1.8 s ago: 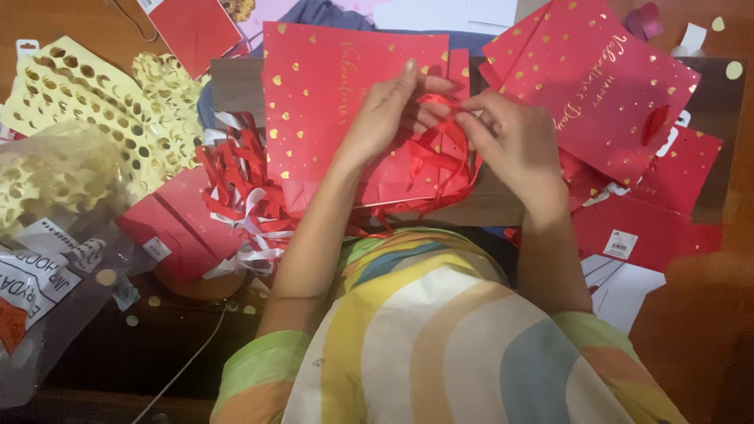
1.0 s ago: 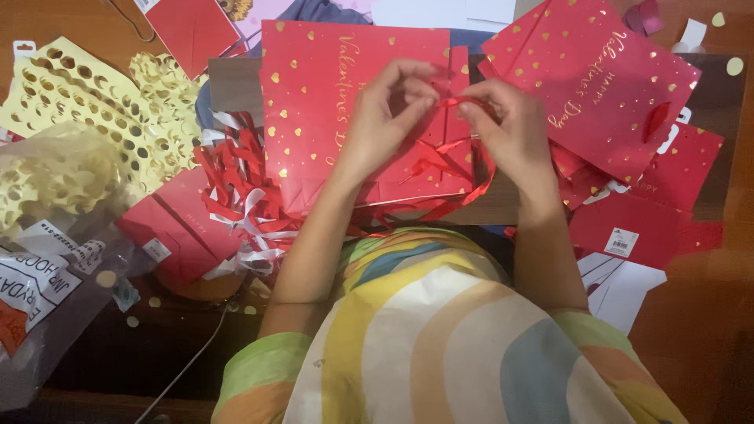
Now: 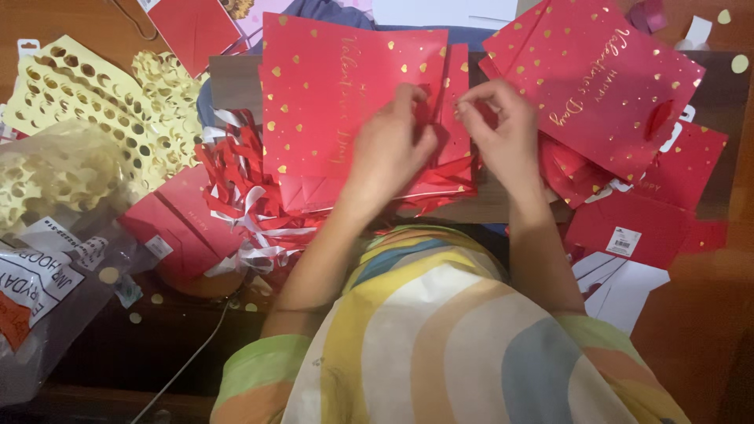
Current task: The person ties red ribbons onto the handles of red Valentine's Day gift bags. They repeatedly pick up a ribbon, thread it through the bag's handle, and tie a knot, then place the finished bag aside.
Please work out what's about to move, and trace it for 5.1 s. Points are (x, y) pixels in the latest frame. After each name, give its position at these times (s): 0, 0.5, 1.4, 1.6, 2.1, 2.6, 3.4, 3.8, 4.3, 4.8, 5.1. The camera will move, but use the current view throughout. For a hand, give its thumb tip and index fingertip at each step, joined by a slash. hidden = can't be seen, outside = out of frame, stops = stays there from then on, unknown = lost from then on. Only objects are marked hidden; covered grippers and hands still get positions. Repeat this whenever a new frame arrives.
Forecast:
red Valentine's gift bag: (353, 108) (352, 105) (355, 106) (359, 106) (360, 106) (360, 106) (363, 108) (361, 108) (358, 108) (366, 109) (371, 110)
red satin ribbon: (474, 147) (432, 136) (424, 122) (425, 119) (423, 77) (415, 83) (415, 129) (415, 124) (418, 125) (419, 124) (409, 105)
left hand: (428, 129)/(417, 98) (412, 112)/(411, 84) (420, 126)/(417, 121) (414, 118)/(413, 115) (398, 33)/(399, 32) (396, 16)/(396, 13) (428, 70)/(439, 52) (428, 71)/(424, 59) (421, 73)/(407, 58) (431, 77)/(418, 52) (412, 49)/(427, 49)
right hand: (463, 104)/(466, 99) (441, 126)/(446, 121) (444, 119)/(449, 90) (437, 129)/(432, 112) (441, 130)/(443, 114) (445, 137)/(437, 129) (449, 110)/(463, 62) (450, 109)/(459, 65) (447, 112)/(448, 70) (453, 85)/(447, 69) (456, 87)/(455, 77)

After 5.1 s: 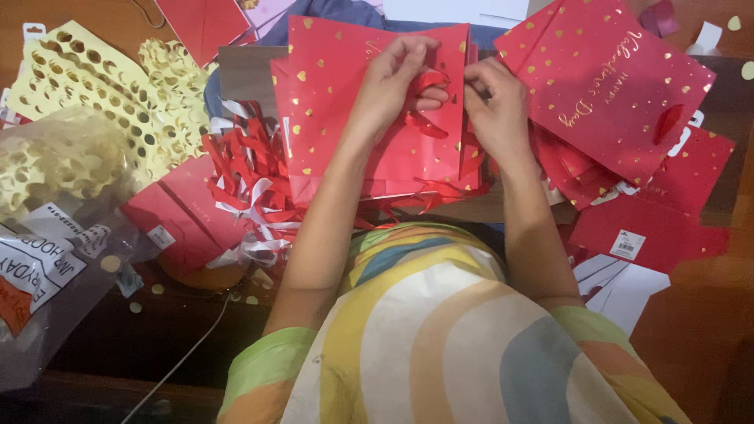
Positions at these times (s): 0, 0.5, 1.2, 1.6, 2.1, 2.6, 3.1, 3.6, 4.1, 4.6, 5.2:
red Valentine's gift bag: (377, 108) (378, 110) (380, 109) (378, 109) (379, 108) (376, 101) (382, 104) (387, 90) (404, 91) (650, 66) (618, 68)
red satin ribbon: (415, 104) (423, 104) (447, 104) (452, 104) (454, 94) (454, 96) (464, 93) (475, 89) (486, 85) outside (674, 108)
left hand: (419, 47)/(434, 48) (425, 70)/(440, 57) (440, 91)/(443, 65) (448, 98)/(444, 67) (474, 125)/(446, 92) (448, 109)/(442, 66) (445, 127)/(468, 65) (445, 115)/(461, 45) (479, 106)/(473, 44) (476, 110)/(467, 56) (459, 141)/(457, 59)
right hand: (463, 86)/(462, 76) (477, 76)/(474, 72) (523, 56)/(519, 53) (530, 60)/(523, 56) (535, 59)/(529, 53) (471, 146)/(458, 145) (428, 149)/(430, 132) (480, 132)/(478, 81) (475, 126)/(503, 67) (721, 112)/outside (493, 154)/(495, 147)

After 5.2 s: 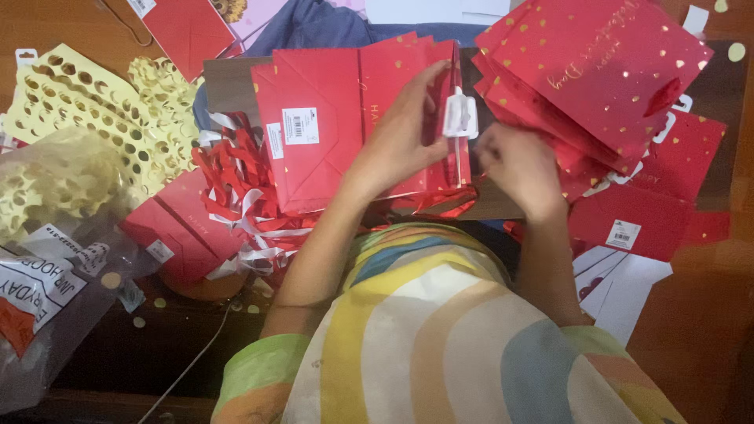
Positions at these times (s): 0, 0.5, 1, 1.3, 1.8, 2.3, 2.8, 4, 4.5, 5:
red Valentine's gift bag with white tabs: (363, 120) (360, 102) (356, 100) (355, 104) (357, 100) (355, 98) (356, 100) (362, 103) stops
red satin ribbon: (459, 192) (476, 122) (464, 108) (441, 98) (430, 110) (439, 122) (427, 129) (412, 88) (423, 64) (412, 67)
left hand: (446, 141)/(440, 61) (400, 123)/(409, 66) (401, 126)/(419, 80) (420, 123)/(421, 90) (400, 135)/(410, 73) (403, 126)/(403, 64) (405, 125)/(403, 65) (393, 50)/(396, 49) (370, 10)/(382, 3) (387, 4)/outside
right hand: (482, 153)/(485, 146) (491, 107)/(487, 76) (487, 121)/(481, 102) (472, 114)/(464, 96) (437, 119)/(433, 103) (432, 123)/(438, 120) (429, 130)/(431, 129) (446, 125)/(438, 102) (445, 122)/(441, 108) (440, 120)/(439, 120)

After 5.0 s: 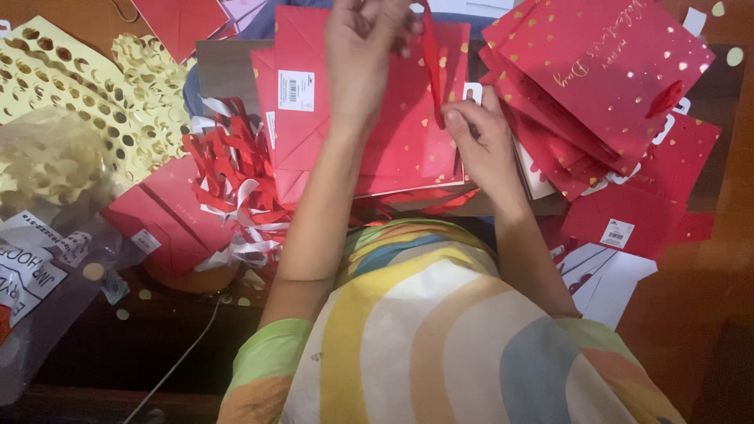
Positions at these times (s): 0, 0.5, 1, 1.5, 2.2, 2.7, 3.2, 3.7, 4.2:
red Valentine's gift bag with white tabs: (371, 97) (372, 98) (374, 95) (371, 95) (380, 103) stops
red satin ribbon: (430, 59) (429, 83) (417, 124) (432, 127) (406, 103) (434, 108) (453, 106) stops
left hand: outside (453, 18)/(439, 13) (436, 66)/(443, 55) (436, 79)/(429, 64) (392, 42)/(428, 50) (420, 68)/(437, 62) (443, 111)/(450, 75) (451, 119)/(448, 80) (451, 105)/(444, 51)
right hand: (447, 116)/(445, 116) (436, 132)/(442, 121) (458, 109)/(484, 59) (456, 109)/(463, 71) (461, 83)/(460, 74) (507, 64)/(500, 63) (526, 59)/(515, 54) (533, 59)/(522, 56) (533, 64)/(529, 59)

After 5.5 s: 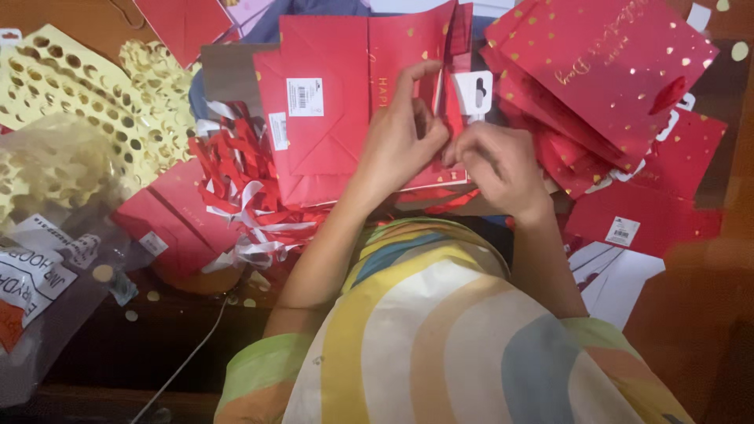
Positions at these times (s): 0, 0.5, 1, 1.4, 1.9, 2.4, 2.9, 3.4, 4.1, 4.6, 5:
red Valentine's gift bag with white tabs: (365, 97) (384, 71) (424, 52) (445, 67) (431, 57) (428, 38) (374, 98) (372, 96) (364, 98) stops
red satin ribbon: (442, 206) (442, 206) (442, 206) (442, 206) (442, 206) (442, 206) (442, 206) (482, 196) (519, 114) (560, 137) (536, 138)
left hand: (441, 124)/(431, 64) (416, 157)/(440, 106) (408, 173)/(425, 137) (417, 154)/(432, 130) (418, 126)/(432, 102) (453, 165)/(455, 176) (439, 88)/(441, 72) (486, 103)/(472, 38) (478, 123)/(479, 123) (482, 168)/(479, 171) (461, 209)/(471, 203)
right hand: (470, 152)/(460, 156) (419, 157)/(420, 142) (431, 161)/(432, 131) (450, 187)/(444, 169) (454, 173)/(494, 105) (533, 101)/(544, 80) (509, 139)/(502, 131) (499, 169)/(503, 165) (508, 112)/(509, 98) (537, 83)/(518, 71) (514, 75)/(504, 64)

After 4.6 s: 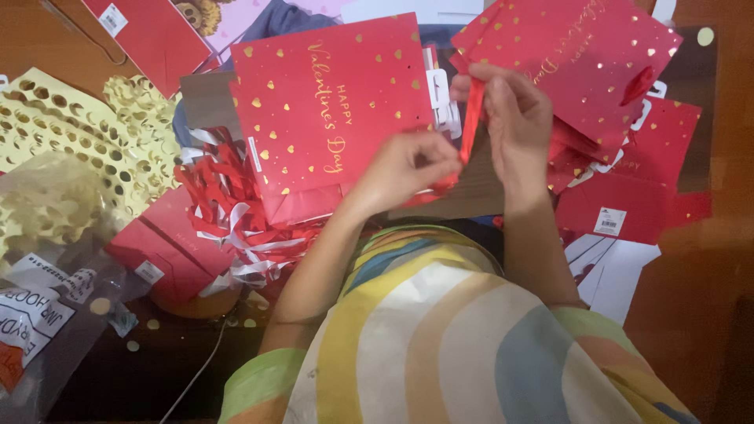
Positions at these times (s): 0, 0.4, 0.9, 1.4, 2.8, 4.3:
red satin ribbon: (469, 135) (461, 138) (451, 157) (430, 181) (396, 134) (386, 79)
left hand: (454, 168)/(452, 171) (440, 209)/(448, 202) (433, 126)/(420, 123) (430, 118)/(401, 90) (403, 125)/(401, 100) (360, 58)/(358, 55)
right hand: (496, 81)/(476, 71) (474, 76)/(464, 66) (459, 93)/(470, 51) (446, 98)/(443, 87) (416, 119)/(419, 112) (421, 119)/(420, 88)

